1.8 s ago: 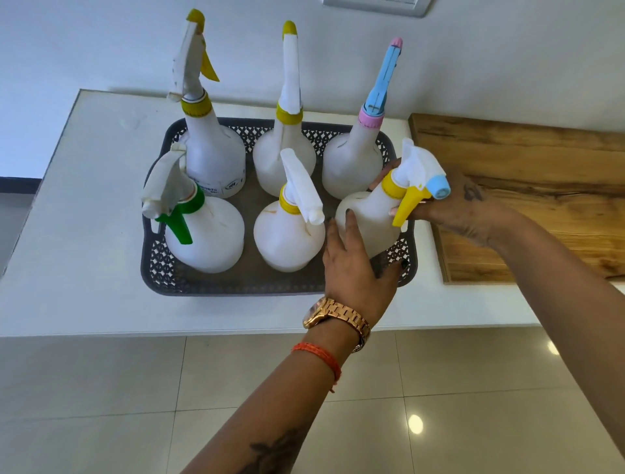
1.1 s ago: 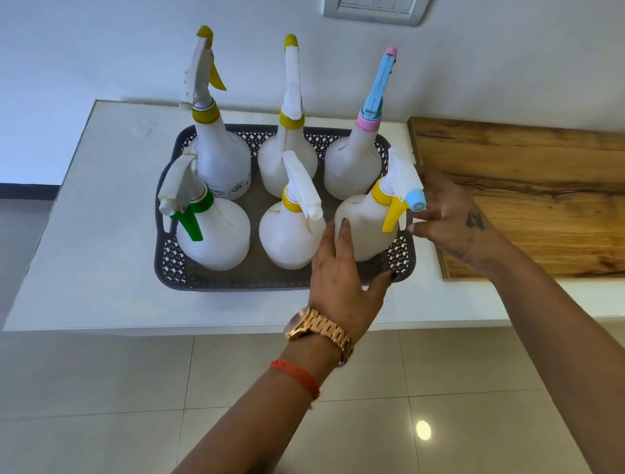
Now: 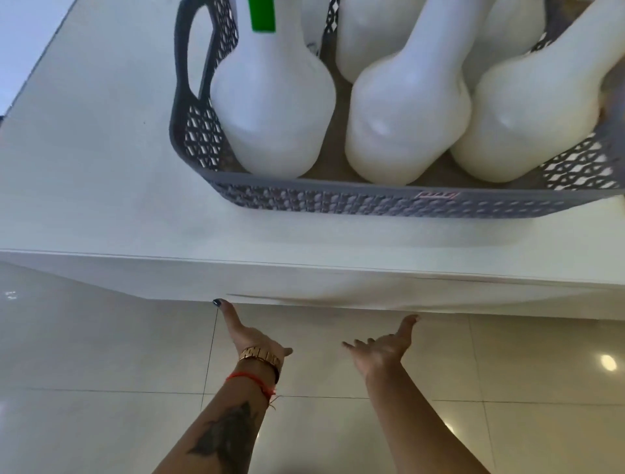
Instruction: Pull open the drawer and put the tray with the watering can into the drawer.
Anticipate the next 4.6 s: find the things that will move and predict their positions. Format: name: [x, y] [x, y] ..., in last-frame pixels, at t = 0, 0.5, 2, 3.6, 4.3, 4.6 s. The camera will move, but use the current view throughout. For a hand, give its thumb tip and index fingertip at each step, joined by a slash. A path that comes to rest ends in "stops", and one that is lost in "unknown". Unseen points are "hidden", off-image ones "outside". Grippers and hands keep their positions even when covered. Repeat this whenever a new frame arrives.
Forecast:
white drawer: [312, 287] [297, 287] hidden [307, 448] [314, 437] [314, 437]
left hand: [216, 297]/[240, 320] [208, 290]/[256, 296] unknown
right hand: [415, 311]/[382, 333] [406, 298]/[354, 286] unknown

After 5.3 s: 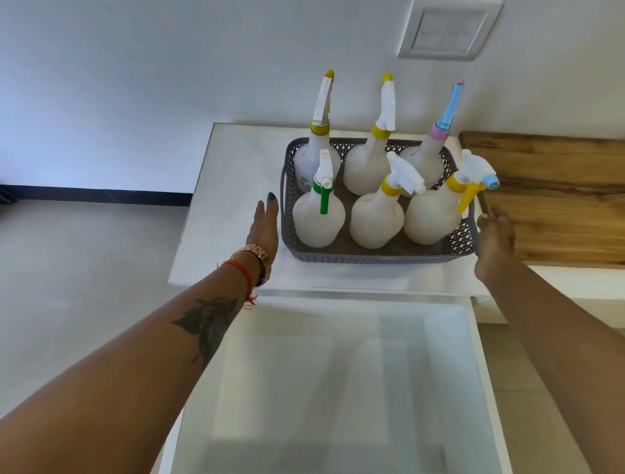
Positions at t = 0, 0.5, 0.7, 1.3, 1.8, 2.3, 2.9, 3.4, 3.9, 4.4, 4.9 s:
white spray bottle with yellow trigger and blue nozzle: [438, 209] [438, 209] [436, 213] [432, 242] [447, 362] [422, 427] [390, 418] [381, 399] [378, 399] [378, 406] [378, 406]
grey perforated plastic tray: [378, 203] [378, 203] [376, 203] [352, 224] [344, 313] [335, 373] [328, 385] [329, 376] [329, 375] [325, 319] [325, 319]
left hand: [269, 194]/[261, 200] [285, 219]/[288, 202] [279, 222]/[287, 204] [240, 259]/[246, 234] [205, 388]/[213, 351] [221, 447]/[228, 411] [244, 439]/[244, 413] [252, 416]/[255, 397] [256, 408]/[255, 393] [225, 387]/[217, 376] outside
right hand: [481, 216]/[487, 208] [467, 230]/[464, 214] [467, 230]/[461, 215] [464, 267]/[461, 245] [485, 392]/[484, 362] [457, 455]/[455, 428] [412, 435]/[413, 420] [400, 412]/[402, 404] [400, 413]/[400, 405] [439, 426]/[443, 401] outside

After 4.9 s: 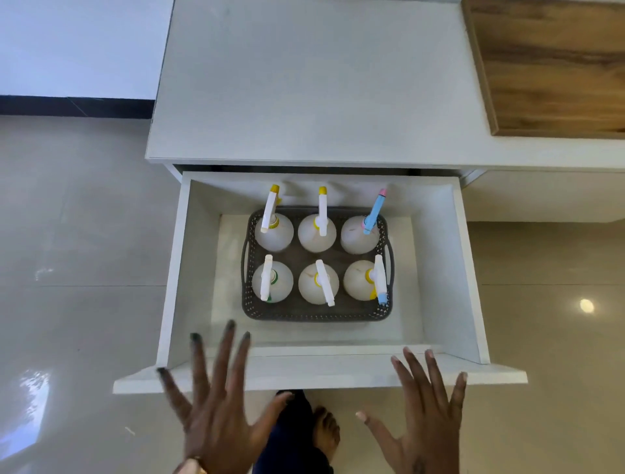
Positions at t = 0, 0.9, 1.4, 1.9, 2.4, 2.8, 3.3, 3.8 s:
white drawer: [321, 281] [322, 268] [321, 260] [319, 250] [318, 249] [318, 230] [318, 204] [317, 203]
left hand: [290, 392]/[244, 333] [293, 356]/[235, 328] [262, 296]/[256, 306] [267, 279]/[269, 279] [267, 250]/[262, 258] [254, 212]/[260, 219] [225, 144]/[258, 169] [225, 134]/[263, 157]
right hand: [360, 407]/[389, 358] [383, 355]/[379, 334] [381, 312]/[378, 296] [432, 278]/[440, 308] [392, 248]/[381, 261] [390, 210]/[380, 225] [414, 155]/[389, 175] [413, 141]/[386, 155]

